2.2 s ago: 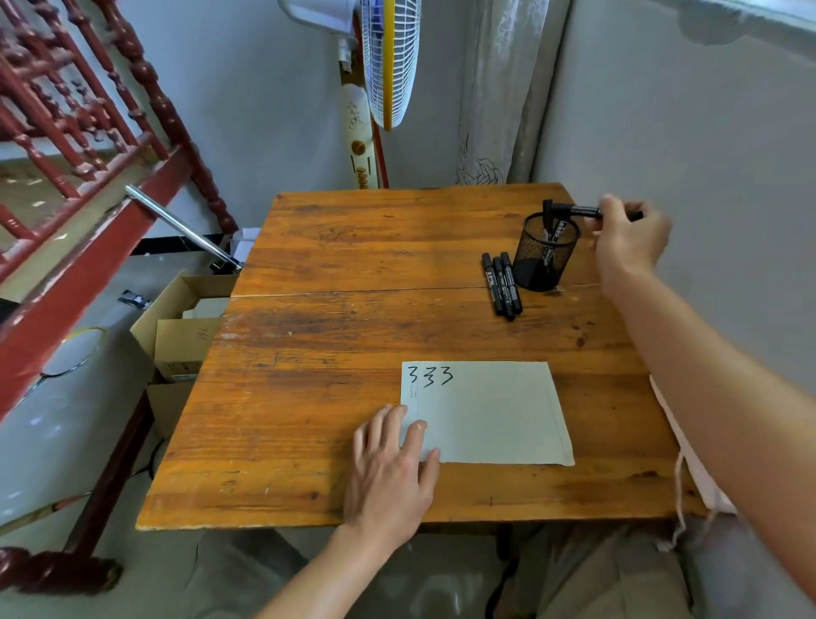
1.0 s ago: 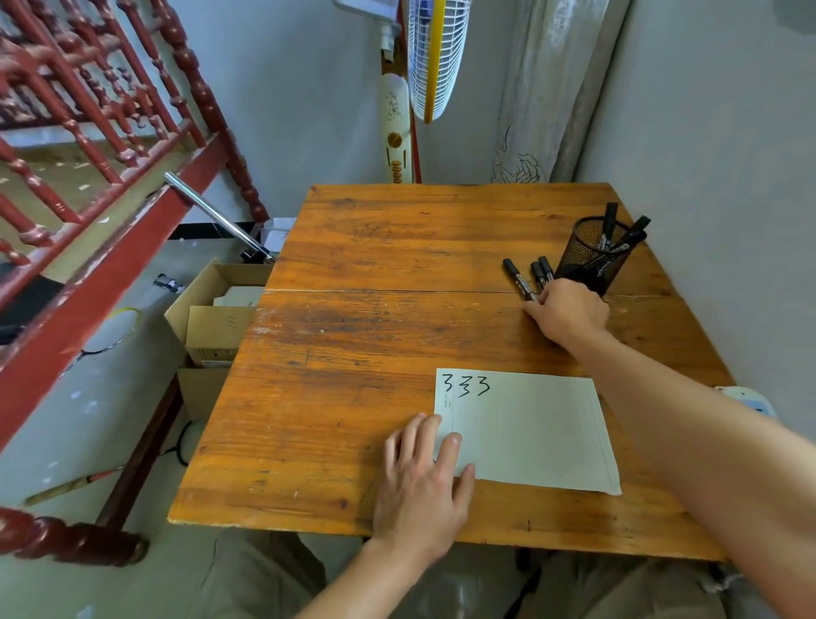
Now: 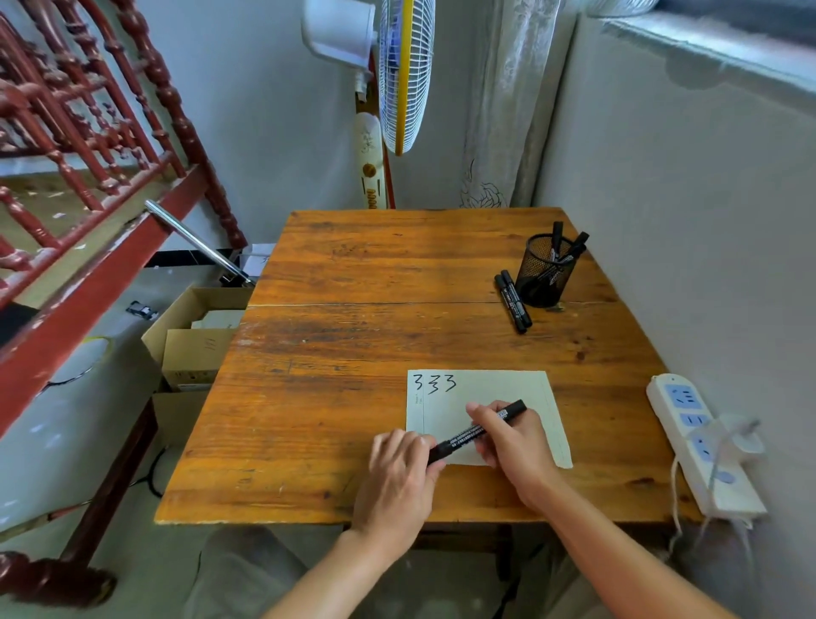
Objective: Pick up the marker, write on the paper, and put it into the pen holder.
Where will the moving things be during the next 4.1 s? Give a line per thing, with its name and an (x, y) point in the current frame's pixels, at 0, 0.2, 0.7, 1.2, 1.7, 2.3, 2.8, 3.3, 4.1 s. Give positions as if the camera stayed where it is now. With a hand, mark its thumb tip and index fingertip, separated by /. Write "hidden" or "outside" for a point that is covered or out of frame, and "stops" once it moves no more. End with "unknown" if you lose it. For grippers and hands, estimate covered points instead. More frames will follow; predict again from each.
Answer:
black marker: (474, 433) (482, 435) (514, 419) (563, 395) (500, 379) (505, 385) (512, 393) (528, 405) (492, 469)
left hand: (443, 456)/(435, 443) (449, 455)/(439, 458) (430, 459)/(426, 500) (432, 467)/(425, 457) (438, 476)/(429, 461) (438, 477)/(429, 462) (438, 477)/(429, 461) (429, 464)/(426, 451) (450, 488)/(450, 469)
right hand: (469, 403)/(473, 430) (481, 409)/(487, 433) (507, 399)/(515, 417) (562, 372)/(543, 379) (483, 362)/(485, 381) (491, 371)/(493, 389) (498, 382)/(499, 398) (536, 375)/(519, 397) (503, 431)/(491, 462)

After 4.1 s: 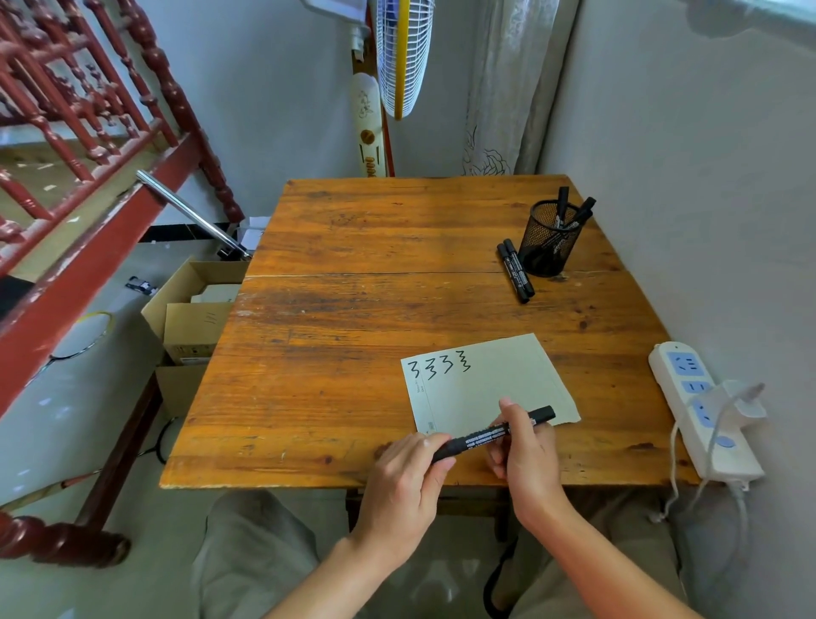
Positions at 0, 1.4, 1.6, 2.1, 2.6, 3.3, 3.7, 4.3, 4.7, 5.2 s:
black marker: (492, 434) (610, 207) (577, 207) (561, 214) (569, 227) stops
black marker: (511, 273) (511, 273) (511, 273) (511, 273) (504, 256) (489, 338) (490, 416) (510, 415) (516, 392) (545, 324)
left hand: (451, 453)/(451, 435) (438, 417)/(422, 392) (437, 417)/(422, 393) (437, 417)/(421, 393) (439, 417)/(421, 393) (436, 412)/(414, 370) (453, 436)/(446, 414) (468, 431)/(459, 464) (473, 418)/(468, 447) (449, 439)/(445, 434)
right hand: (504, 398)/(491, 428) (622, 197)/(607, 202) (579, 194)/(576, 198) (548, 201)/(559, 205) (505, 260)/(513, 260) (503, 335)/(495, 340) (499, 394)/(491, 409) (497, 395)/(508, 421) (511, 370)/(519, 390) (531, 310)/(526, 317)

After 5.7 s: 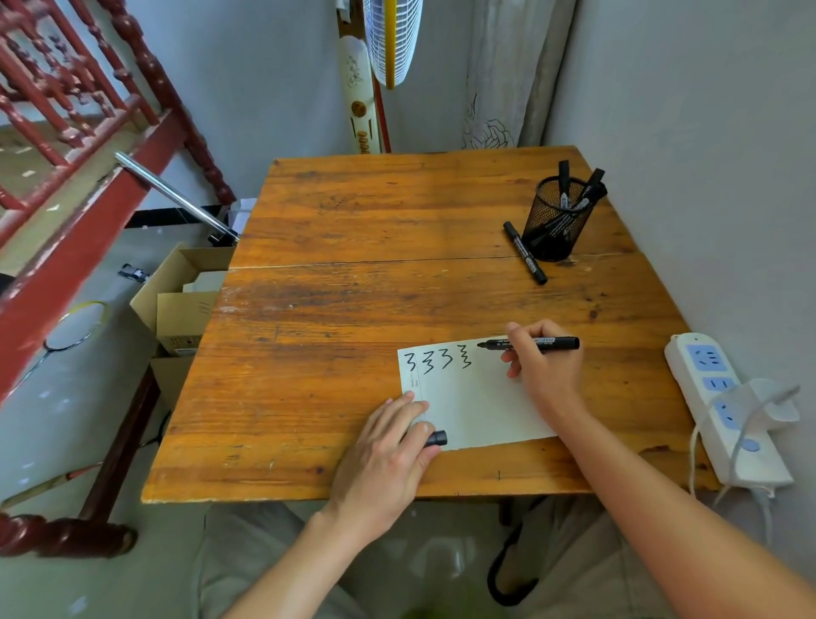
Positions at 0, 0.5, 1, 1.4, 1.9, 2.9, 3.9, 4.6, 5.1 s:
black marker: (529, 343) (525, 348) (529, 358) (541, 355) (536, 396) (502, 456) (610, 208) (585, 193) hidden
left hand: (432, 441)/(426, 435) (432, 446)/(424, 433) (431, 445)/(425, 431) (431, 444)/(427, 429) (427, 432)/(430, 414) (456, 476)/(459, 469) (423, 430)/(407, 415) stops
right hand: (511, 326)/(514, 350) (509, 334)/(513, 354) (514, 347)/(515, 363) (522, 339)/(522, 355) (534, 361)/(526, 390) (512, 429)/(507, 448) (643, 184)/(630, 205) (559, 190)/(589, 174) (531, 264)/(533, 258)

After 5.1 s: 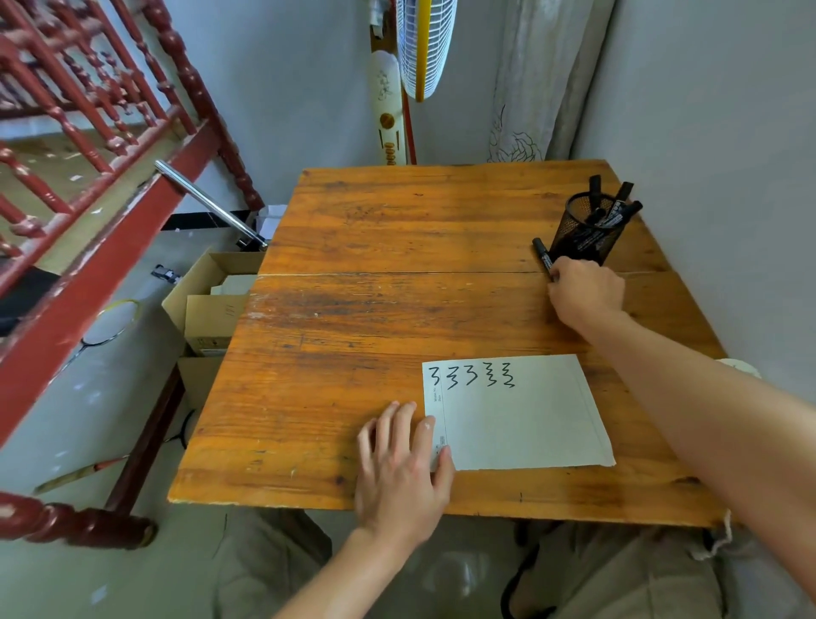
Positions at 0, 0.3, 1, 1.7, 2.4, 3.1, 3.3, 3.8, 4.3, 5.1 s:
black marker: (546, 260) (565, 263) (517, 450) (509, 488) (562, 465) (599, 396) (592, 372) (573, 370) (580, 379) (566, 400)
left hand: (442, 447)/(427, 428) (442, 447)/(428, 428) (482, 493)/(471, 465) (476, 487)/(467, 475) (517, 488)/(502, 537) (466, 451)/(449, 451) (461, 454)/(447, 443) (457, 457)/(446, 442) (457, 458)/(446, 442) (445, 444)/(442, 440)
right hand: (558, 280)/(560, 274) (548, 282)/(552, 272) (490, 450)/(490, 449) (507, 462)/(510, 487) (536, 441)/(574, 473) (580, 376)/(577, 395) (571, 351)/(569, 361) (556, 351)/(565, 372) (565, 362)/(571, 381) (567, 381)/(553, 393)

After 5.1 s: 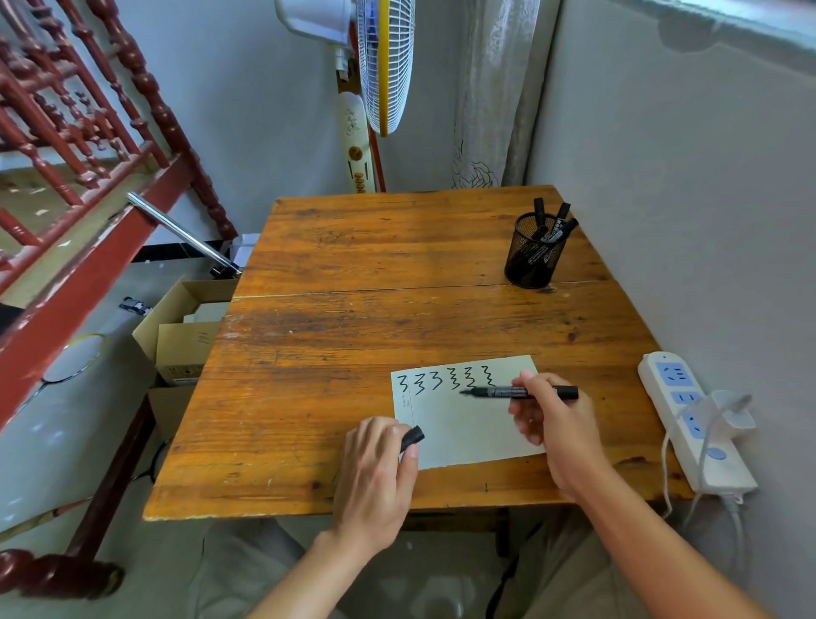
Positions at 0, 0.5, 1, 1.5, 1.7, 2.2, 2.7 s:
black marker: (519, 392) (491, 434) (485, 440) (528, 321) (576, 217) (546, 220) (545, 230)
left hand: (413, 440)/(411, 439) (437, 461)/(429, 460) (450, 467)/(440, 490) (407, 441)/(393, 420) (407, 448)/(390, 431) stops
right hand: (519, 375)/(509, 387) (498, 401)/(493, 428) (485, 406)/(492, 433) (536, 304)/(534, 317) (584, 204)/(580, 212) (533, 203)/(549, 222) (529, 227)/(557, 221)

